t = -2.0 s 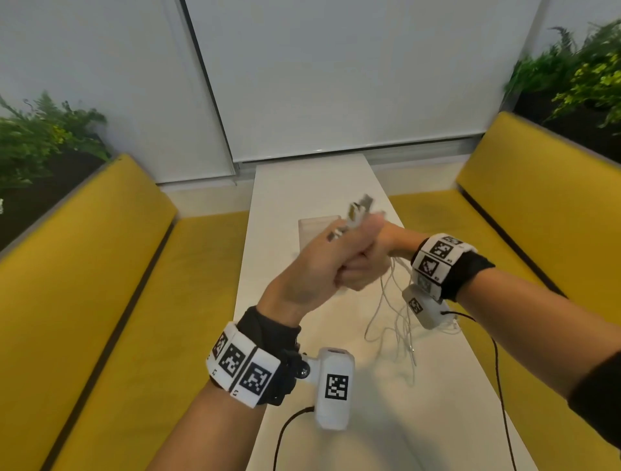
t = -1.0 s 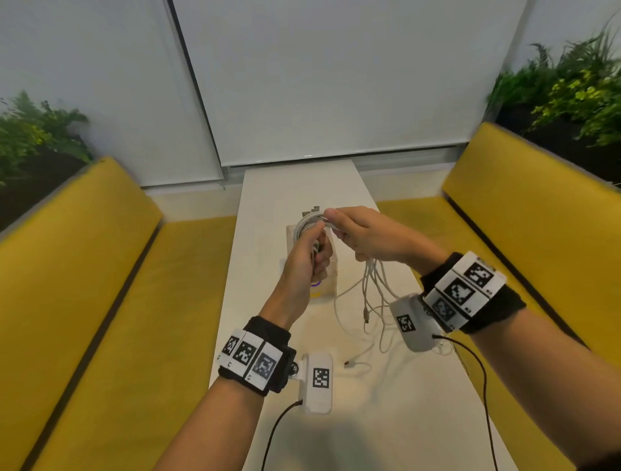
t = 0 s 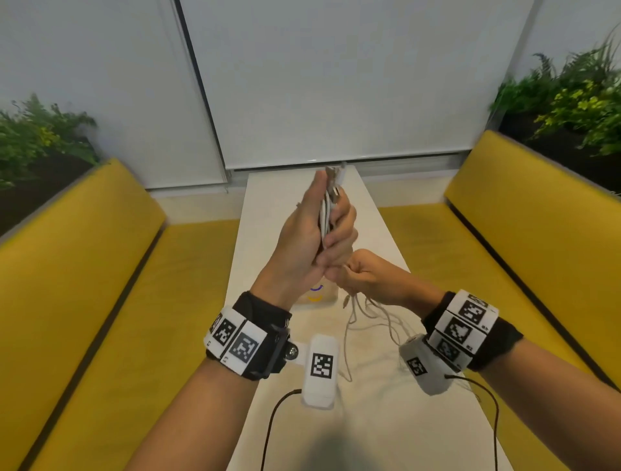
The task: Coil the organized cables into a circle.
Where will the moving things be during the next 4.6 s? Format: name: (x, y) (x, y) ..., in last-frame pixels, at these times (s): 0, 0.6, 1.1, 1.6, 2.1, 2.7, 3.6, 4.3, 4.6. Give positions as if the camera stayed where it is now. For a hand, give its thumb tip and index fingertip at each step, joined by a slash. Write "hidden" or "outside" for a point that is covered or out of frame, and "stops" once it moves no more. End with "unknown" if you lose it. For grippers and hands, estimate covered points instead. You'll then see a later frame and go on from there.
bundle of white cables: (327, 212) (341, 284) (302, 252) (319, 248) (341, 308) (304, 265) (325, 260) (334, 294) (345, 316)
left hand: (322, 170)/(338, 220) (369, 302)/(346, 307) (326, 226)/(344, 246) (325, 203)/(326, 245) (368, 330)/(331, 347) (333, 255)/(333, 280) (344, 237)/(340, 264) (359, 326)/(346, 334) (356, 321)/(358, 322)
right hand: (317, 271)/(353, 291) (339, 268)/(345, 278) (327, 252)/(332, 259) (313, 280)/(341, 301) (334, 300)/(341, 297) (320, 242)/(332, 258) (312, 308)/(319, 301) (330, 283)/(335, 295) (317, 273)/(322, 311)

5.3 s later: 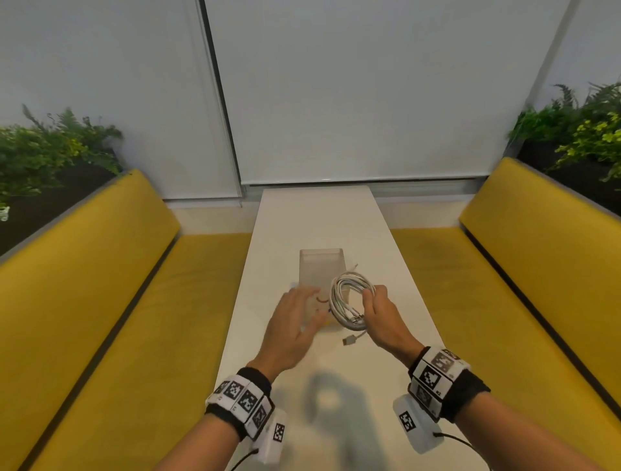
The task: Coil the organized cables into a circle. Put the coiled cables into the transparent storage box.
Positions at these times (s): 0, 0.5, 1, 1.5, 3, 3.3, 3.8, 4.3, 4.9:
bundle of white cables: (349, 300) (351, 319) (361, 319) (362, 320) (316, 310) (313, 306) (316, 306) (314, 301) (315, 296)
transparent storage box drawer: (321, 273) (321, 273) (324, 253) (325, 257) (300, 283) stops
left hand: (327, 311)/(325, 293) (309, 318)/(316, 324) (327, 296)/(325, 306) (326, 299)/(324, 309) (323, 339)/(324, 338) (320, 338)/(322, 339) (319, 342)/(322, 343) stops
right hand: (364, 288)/(362, 296) (363, 313)/(360, 321) (374, 314)/(370, 324) (376, 314)/(371, 323) (330, 307)/(342, 298) (328, 299)/(325, 304) (341, 333)/(311, 312) (331, 321)/(322, 318) (323, 322)/(327, 320)

